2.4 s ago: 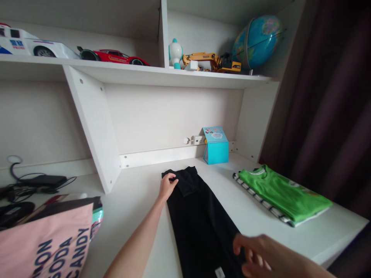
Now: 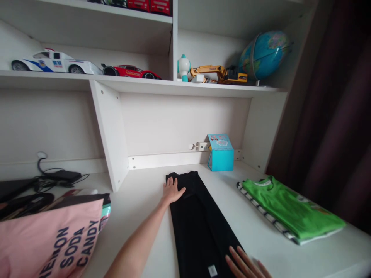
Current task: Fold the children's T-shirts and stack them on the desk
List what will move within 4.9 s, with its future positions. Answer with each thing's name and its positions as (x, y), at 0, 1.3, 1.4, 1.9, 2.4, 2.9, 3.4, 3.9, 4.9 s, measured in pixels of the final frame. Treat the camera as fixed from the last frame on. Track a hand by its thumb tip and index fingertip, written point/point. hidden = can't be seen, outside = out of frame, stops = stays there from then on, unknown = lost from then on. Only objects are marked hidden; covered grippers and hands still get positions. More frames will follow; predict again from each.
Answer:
black T-shirt with white script: (200, 224) (218, 252) (221, 257) (202, 223) (201, 225) (216, 185) (210, 221) (219, 237) (237, 251)

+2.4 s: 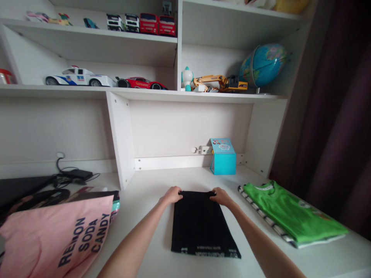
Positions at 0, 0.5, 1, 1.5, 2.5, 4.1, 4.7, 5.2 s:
black T-shirt with white script: (201, 223) (210, 182) (206, 215) (213, 232) (223, 244) (289, 208) (285, 210) (285, 210)
pink REMON SODA CANDY T-shirt: (58, 236) (58, 236) (58, 236) (58, 236) (58, 236) (58, 236) (57, 252) (50, 262)
left hand: (182, 197)/(183, 194) (183, 178)/(187, 173) outside/(238, 258) (193, 214)/(191, 207) (209, 240)/(204, 222) (194, 211)/(200, 207) (194, 215)/(199, 211) (193, 215)/(199, 210)
right hand: (209, 195)/(211, 194) (235, 190)/(231, 185) (237, 222)/(231, 215) (233, 251)/(220, 241) (250, 231)/(245, 225) (282, 206)/(277, 208) (113, 205)/(113, 206) (93, 217)/(83, 216)

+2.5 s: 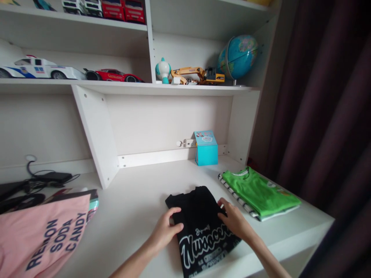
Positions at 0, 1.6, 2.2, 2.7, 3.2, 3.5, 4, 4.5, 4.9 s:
black T-shirt with white script: (201, 229) (260, 191) (257, 193) stops
pink REMON SODA CANDY T-shirt: (38, 237) (38, 237) (6, 257) outside (113, 217) (159, 199) (155, 204) (178, 205) (183, 208)
left hand: (183, 227)/(181, 211) (174, 203)/(180, 199) (175, 206)/(180, 202) (174, 206)/(179, 201) unknown
right hand: (222, 214)/(218, 209) (252, 190)/(248, 192) (87, 206)/(87, 206) (61, 219)/(50, 220) (191, 167)/(194, 168) (182, 216)/(182, 207) (199, 206)/(198, 211) (190, 229)/(182, 204) (188, 227)/(179, 228)

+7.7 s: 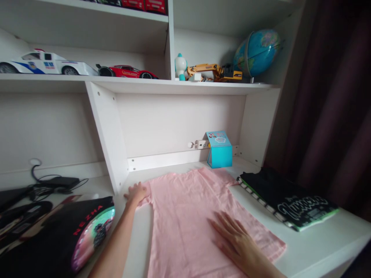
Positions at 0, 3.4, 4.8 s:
pink REMON SODA CANDY T-shirt: (197, 224) (212, 220) (198, 233)
left hand: (145, 190)/(143, 187) (190, 194)/(185, 183) (173, 184)/(176, 180)
right hand: (218, 243)/(211, 222) (223, 170)/(225, 170) (237, 259)/(228, 252)

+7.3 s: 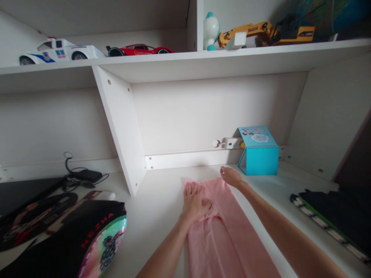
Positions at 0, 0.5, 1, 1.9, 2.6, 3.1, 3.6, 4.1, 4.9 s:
pink REMON SODA CANDY T-shirt: (220, 232) (222, 241) (225, 250) outside outside outside (243, 277) (248, 266) outside
left hand: (210, 202)/(204, 188) (202, 194)/(195, 184) (201, 195)/(196, 185) (210, 262)/(207, 229) unknown
right hand: (218, 175)/(220, 172) (214, 195)/(216, 183) (217, 211)/(217, 194) outside unknown

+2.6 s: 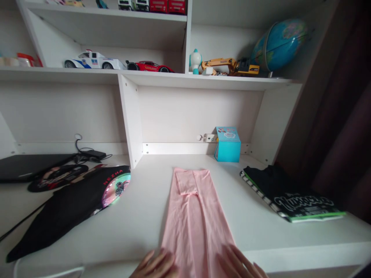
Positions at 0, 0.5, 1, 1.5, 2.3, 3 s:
pink REMON SODA CANDY T-shirt: (195, 220) (200, 204) (198, 204) (199, 193) (200, 196) (200, 210)
left hand: outside/(182, 274) (180, 180)/(171, 180) (175, 182)/(175, 181) (177, 170)/(180, 167) (195, 236)/(205, 226) (178, 203)/(182, 198)

